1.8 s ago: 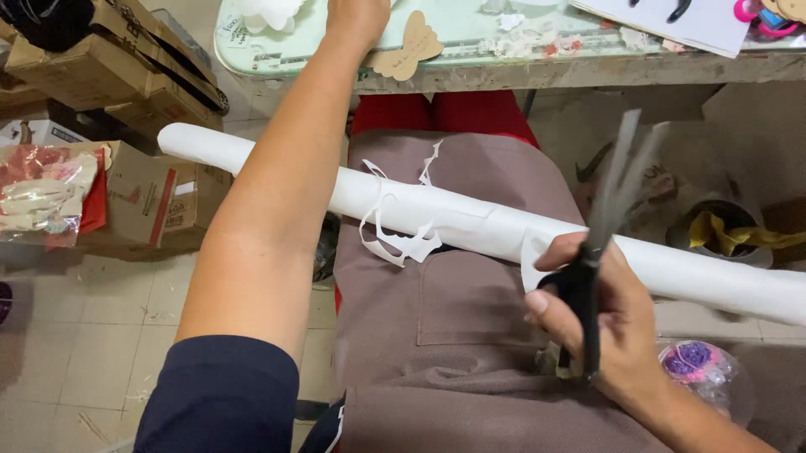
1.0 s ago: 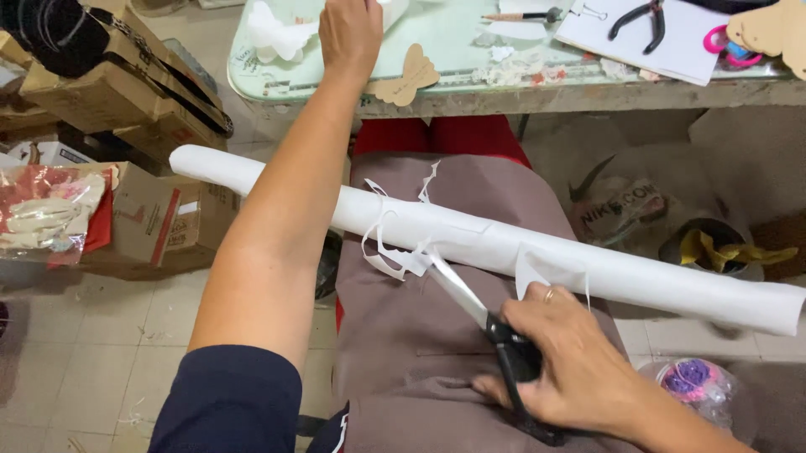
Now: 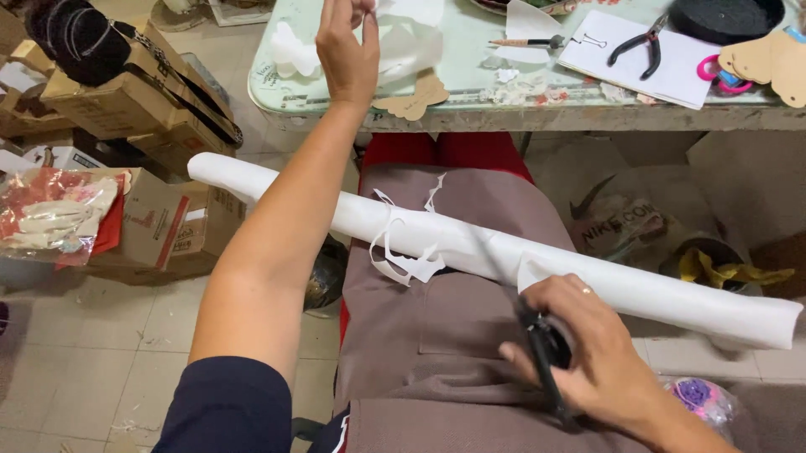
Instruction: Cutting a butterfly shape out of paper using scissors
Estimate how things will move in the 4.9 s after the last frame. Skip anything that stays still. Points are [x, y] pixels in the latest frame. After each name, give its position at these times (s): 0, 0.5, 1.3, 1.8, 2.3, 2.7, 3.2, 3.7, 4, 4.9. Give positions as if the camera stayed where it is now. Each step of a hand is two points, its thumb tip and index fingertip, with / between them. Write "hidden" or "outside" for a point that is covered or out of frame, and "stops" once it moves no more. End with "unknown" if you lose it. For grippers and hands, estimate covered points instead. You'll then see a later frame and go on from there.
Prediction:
black-handled scissors: [524, 312] [502, 382] [485, 396] [475, 404] [515, 353] [553, 304] [521, 302] [522, 301] [524, 302] [530, 302]
folded white paper butterfly cutout: [403, 44] [392, 53] [399, 86] [379, 78] [365, 72] [434, 97] [507, 137] [504, 138] [500, 143] [508, 151]
left hand: [368, 14]/[371, 9] [369, 48]/[323, 26] [393, 187]/[339, 120] [382, 192]/[314, 130] [376, 192]/[296, 132] [442, 218]/[367, 162] [495, 252]/[431, 200] [499, 262]/[433, 201] [498, 267]/[430, 204] [499, 271]/[433, 207]
right hand: [505, 351]/[529, 324] [505, 432]/[526, 403] [520, 397]/[508, 387] [538, 411]/[517, 400] [527, 410]/[528, 400] [546, 366]/[529, 303] [499, 362]/[502, 348] [498, 354]/[506, 359] [495, 350]/[504, 358] [496, 340]/[520, 373]

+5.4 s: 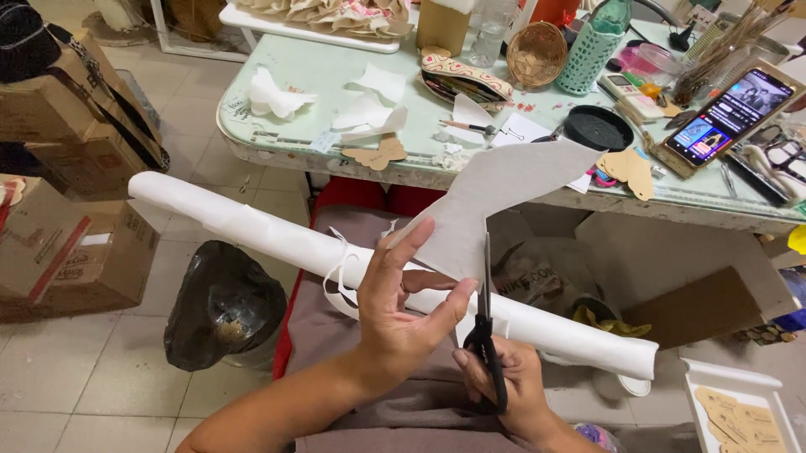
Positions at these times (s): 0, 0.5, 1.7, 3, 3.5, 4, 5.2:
black-handled scissors: [484, 321] [499, 317] [502, 311] [511, 328] [512, 326] [486, 333] [511, 319]
folded white paper butterfly cutout: [481, 195] [505, 219] [505, 227] [500, 275] [498, 277] [462, 296] [497, 299]
left hand: [471, 284]/[429, 227] [487, 302]/[457, 238] [484, 301]/[457, 245] [486, 286]/[479, 290] [494, 306]/[480, 302] [454, 285]/[456, 276] [495, 295]/[486, 301]
right hand: [456, 352]/[477, 383] [468, 349]/[478, 372] [475, 337]/[496, 371] [480, 353]/[494, 372] [480, 351]/[498, 374] [478, 368]/[494, 378] outside

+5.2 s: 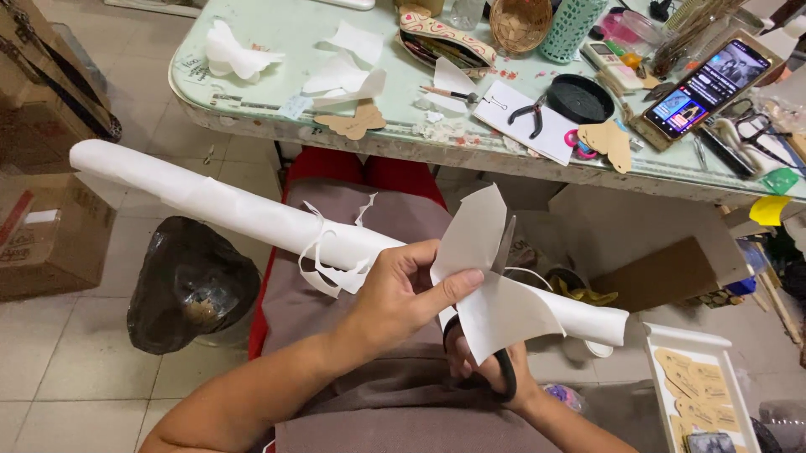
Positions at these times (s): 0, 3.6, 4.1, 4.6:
folded white paper butterfly cutout: [481, 279] [495, 298] [490, 301] [476, 295]
left hand: [479, 275]/[470, 281] [493, 304]/[470, 313] [487, 302]/[467, 313] [473, 293]/[450, 303]

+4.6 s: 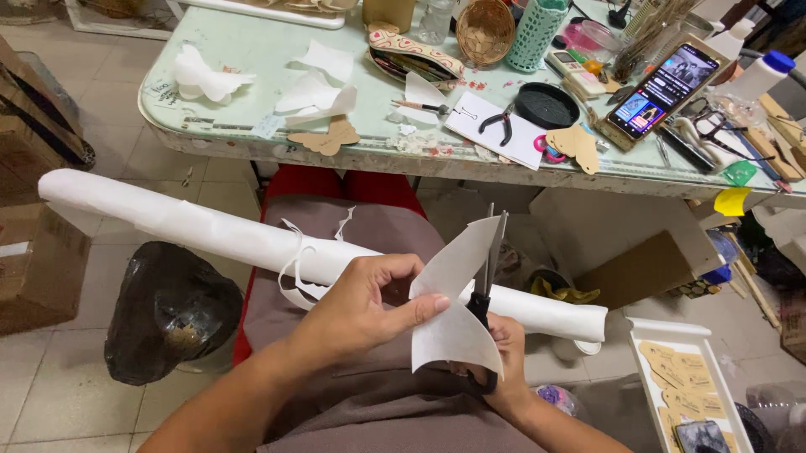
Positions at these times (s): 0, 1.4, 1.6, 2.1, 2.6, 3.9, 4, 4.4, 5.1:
black-handled scissors: [480, 302] [473, 299] [479, 300] [479, 299] [468, 304] [440, 325] [438, 325] [428, 331] [426, 336]
folded white paper butterfly cutout: [451, 302] [411, 267] [418, 278] [414, 273] [390, 260] [357, 245] [353, 244] [335, 252] [330, 258]
left hand: [448, 301]/[426, 311] [405, 267]/[398, 278] [412, 281]/[403, 291] [406, 277]/[404, 280] [377, 262]/[371, 244] [345, 230]/[336, 219] [341, 230]/[334, 220] [328, 238]/[321, 221] [326, 247]/[323, 236]
right hand: [456, 344]/[473, 360] [446, 333]/[458, 359] [448, 330]/[457, 361] [450, 329]/[457, 359] [442, 336]/[460, 368] [422, 359]/[445, 384] [421, 361]/[448, 384] [416, 370]/[436, 390] [419, 378]/[446, 386]

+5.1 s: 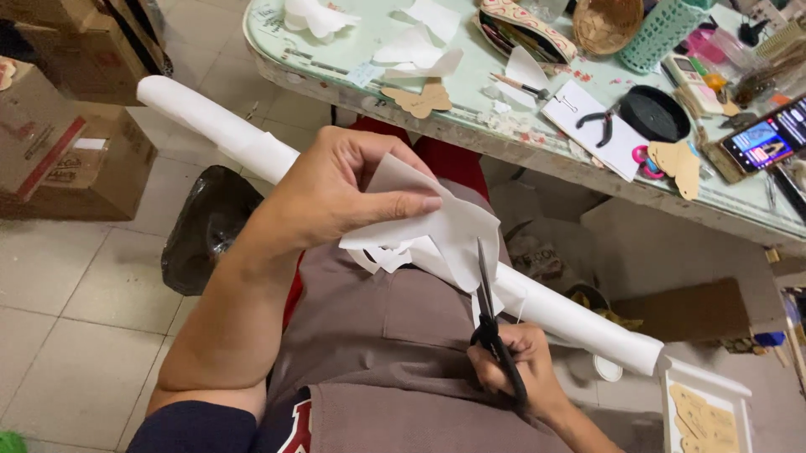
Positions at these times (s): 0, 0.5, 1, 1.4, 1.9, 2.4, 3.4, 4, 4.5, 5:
black-handled scissors: [489, 322] [504, 318] [520, 313] [563, 306] [568, 307] [511, 325] [512, 322] [585, 305] [591, 304] [570, 304]
folded white paper butterfly cutout: [438, 220] [472, 246] [479, 251] [517, 276] [517, 273] [479, 258] [481, 257] [545, 279] [547, 282] [532, 272]
left hand: [438, 208]/[435, 196] [474, 235]/[469, 227] [479, 239]/[470, 231] [502, 270]/[493, 264] [502, 269]/[494, 263] [494, 242]/[486, 245] [494, 241]/[487, 243] [531, 267]/[522, 267] [536, 273]/[530, 273] [526, 256]/[518, 265]
right hand: [473, 361]/[500, 376] [479, 351]/[491, 367] [490, 344]/[501, 369] [525, 339]/[524, 358] [532, 343]/[528, 356] [486, 356]/[499, 367] [490, 353]/[504, 367] [538, 331]/[530, 352] [540, 329]/[532, 351] [528, 330]/[524, 361]

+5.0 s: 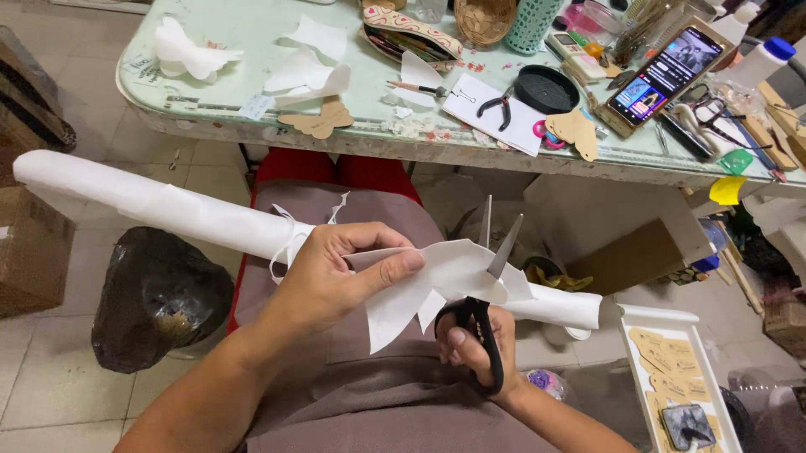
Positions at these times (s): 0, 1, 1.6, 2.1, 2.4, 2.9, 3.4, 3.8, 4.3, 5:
black-handled scissors: [484, 292] [467, 301] [448, 321] [440, 326] [439, 325] [482, 303] [487, 305] [484, 295] [486, 292] [458, 307]
folded white paper butterfly cutout: [431, 274] [398, 272] [360, 279] [346, 281] [347, 282] [428, 287] [436, 286] [432, 280] [435, 282] [387, 276]
left hand: [420, 260]/[418, 271] [397, 254]/[396, 264] [375, 260]/[371, 267] [359, 270]/[361, 266] [362, 268]/[360, 267] [423, 272]/[418, 278] [431, 271]/[428, 275] [429, 267]/[426, 271] [434, 268]/[428, 276] [401, 256]/[396, 268]
right hand: [448, 328]/[457, 357] [437, 339]/[458, 367] [423, 353]/[445, 377] [424, 359]/[448, 370] [429, 361]/[448, 371] [439, 338]/[449, 349] [453, 343]/[447, 340] [451, 337]/[437, 328] [448, 329]/[448, 343] [428, 343]/[447, 368]

